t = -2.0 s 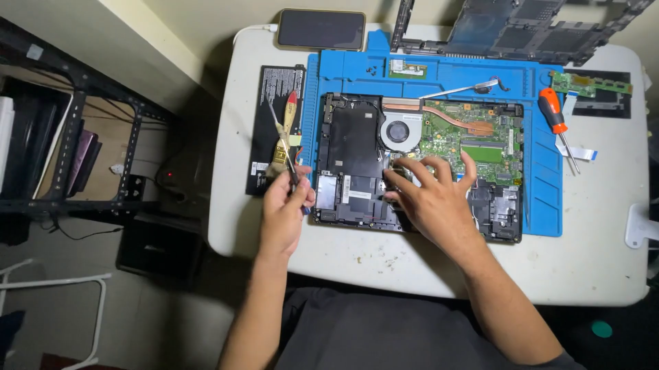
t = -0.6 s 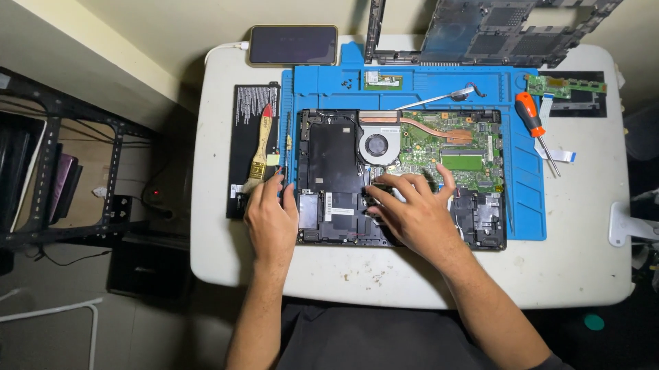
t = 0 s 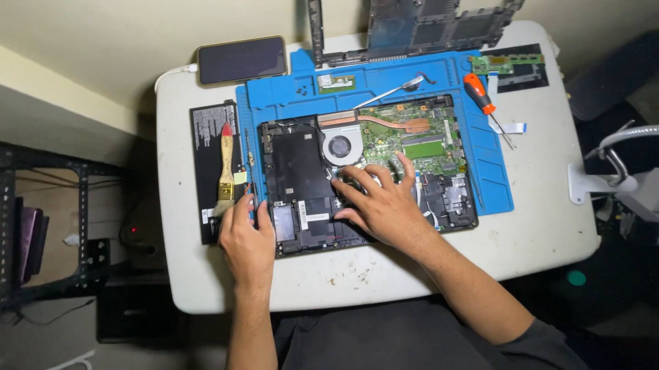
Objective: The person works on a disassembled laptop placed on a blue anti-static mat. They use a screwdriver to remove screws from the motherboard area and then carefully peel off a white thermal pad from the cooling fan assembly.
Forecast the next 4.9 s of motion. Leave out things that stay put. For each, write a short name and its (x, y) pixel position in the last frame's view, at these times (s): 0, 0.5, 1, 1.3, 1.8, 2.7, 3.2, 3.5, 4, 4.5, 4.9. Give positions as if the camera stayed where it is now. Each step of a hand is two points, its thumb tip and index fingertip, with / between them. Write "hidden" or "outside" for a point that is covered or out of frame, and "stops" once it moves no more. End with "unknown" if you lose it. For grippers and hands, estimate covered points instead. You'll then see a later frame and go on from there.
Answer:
long thin screwdriver with black and blue handle: (251, 171) (254, 173) (249, 175) (246, 177) (242, 181) hidden hidden hidden hidden (247, 176) (248, 178)
tiny circuit board: hidden hidden hidden hidden (288, 102) (275, 145) (281, 138) (280, 138) (277, 138) (264, 142) (264, 142)
left hand: (262, 203)/(251, 196) (264, 203)/(255, 197) (257, 201)/(255, 207) (256, 201)/(254, 208) (253, 205)/(251, 212) (284, 139)/(286, 137) (285, 136)/(287, 133) (284, 136)/(284, 131) (282, 133)/(285, 131) (259, 204)/(251, 207) (257, 215)/(251, 213)
right hand: (334, 214)/(337, 183) (395, 138)/(396, 138) (345, 86)/(342, 73) (345, 90)/(336, 75) (315, 93)/(315, 84) (293, 132)/(301, 118) (301, 137)/(304, 123) (300, 135)/(302, 126) (300, 137)/(298, 126) (301, 143)/(302, 139) (293, 158)/(292, 154)

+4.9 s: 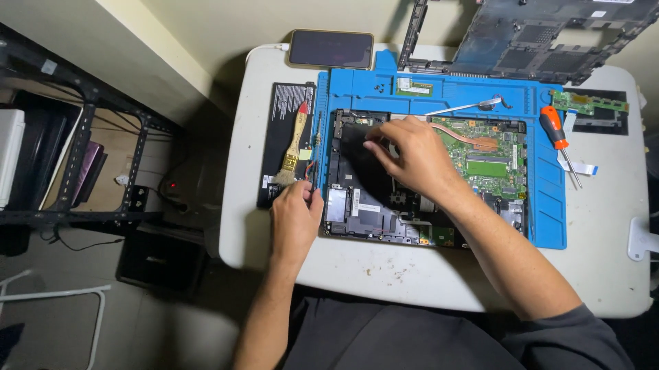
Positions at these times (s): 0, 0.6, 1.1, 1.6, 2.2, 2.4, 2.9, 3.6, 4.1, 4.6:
long thin screwdriver with black and blue handle: (316, 154) (343, 175) (337, 180) (341, 194) (344, 195) (341, 191) (323, 123) (349, 61) (348, 62) (357, 62)
left hand: (316, 190)/(310, 187) (308, 206)/(309, 198) (297, 197)/(305, 189) (278, 214)/(281, 209) (289, 217)/(288, 213) (301, 210)/(294, 210) (303, 117)/(299, 111) (351, 52)/(351, 48) (350, 54)/(351, 49) (373, 64)/(364, 29)
right hand: (370, 143)/(370, 139) (384, 150)/(374, 149) (381, 167)/(380, 168) (426, 169)/(422, 170) (422, 167)/(414, 173) (422, 163)/(411, 161) (405, 126)/(403, 110) (344, 85)/(341, 80) (344, 85)/(340, 81) (352, 77)/(358, 75)

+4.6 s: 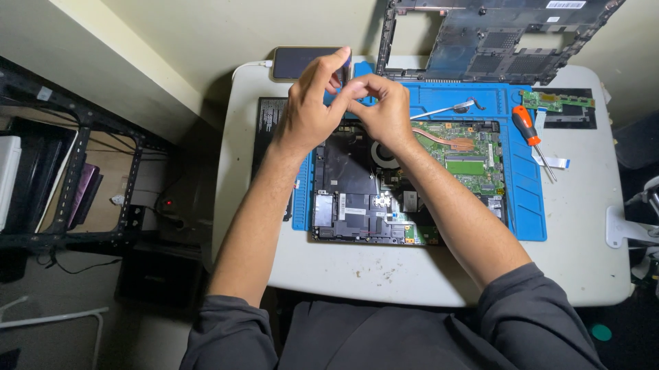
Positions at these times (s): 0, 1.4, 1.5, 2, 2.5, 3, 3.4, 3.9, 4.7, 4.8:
long thin screwdriver with black and blue handle: (344, 82) (350, 84) (350, 85) (346, 86) (342, 87) (264, 153) (293, 178) (282, 187) (332, 167) (313, 166)
small wireless card with white label: (387, 97) (387, 97) (387, 97) (387, 97) (387, 97) (387, 97) (388, 102) (385, 109) (389, 197) (397, 192)
left hand: (358, 84)/(348, 53) (362, 85)/(355, 60) (363, 77)/(353, 64) (357, 77)/(349, 63) (353, 79)/(344, 59) (268, 182)/(262, 170) (290, 215)/(289, 197) (303, 216)/(298, 211) (341, 197)/(341, 186) (308, 198)/(309, 184)
right hand: (340, 96)/(346, 94) (348, 94)/(354, 95) (348, 93)/(366, 95) (340, 94)/(344, 98) (334, 102)/(340, 82) (408, 110)/(407, 103) (394, 105)/(393, 97) (388, 118)/(384, 106) (393, 201)/(395, 187) (401, 198)/(402, 185)

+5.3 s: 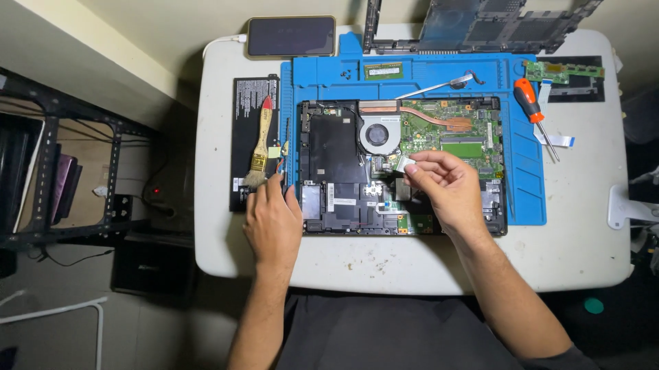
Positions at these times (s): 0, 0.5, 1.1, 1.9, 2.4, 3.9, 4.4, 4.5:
small wireless card with white label: (406, 164) (404, 170) (386, 166) (374, 154) (374, 154) (379, 152) (379, 146) (379, 146)
left hand: (290, 189)/(281, 179) (347, 160)/(357, 163) (362, 152)/(359, 152) stops
right hand: (410, 166)/(415, 155) (407, 172)/(410, 158) (393, 169)/(396, 149) (377, 158)/(390, 137) (377, 157)/(393, 136) (384, 152)/(399, 134) (374, 152)/(397, 128) (375, 152)/(397, 126)

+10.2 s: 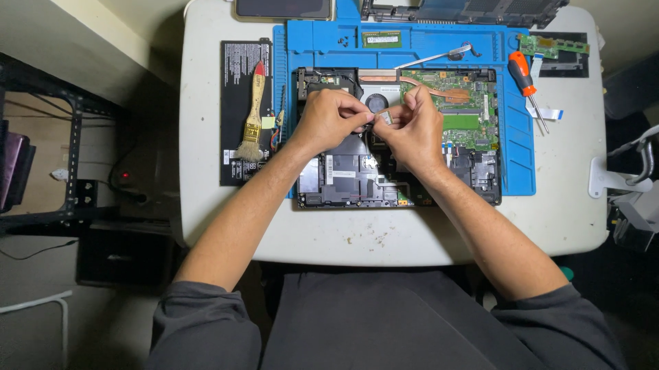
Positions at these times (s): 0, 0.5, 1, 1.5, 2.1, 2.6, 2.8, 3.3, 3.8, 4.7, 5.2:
right hand: (380, 119)/(409, 106) (377, 117)/(407, 108) (384, 115)/(396, 97) (381, 115)/(383, 106) (381, 117)/(384, 101) (381, 117)/(387, 99) (382, 118)/(388, 98) (378, 125)/(381, 113) (385, 119)/(379, 126) (385, 116)/(380, 120) (385, 116)/(380, 121)

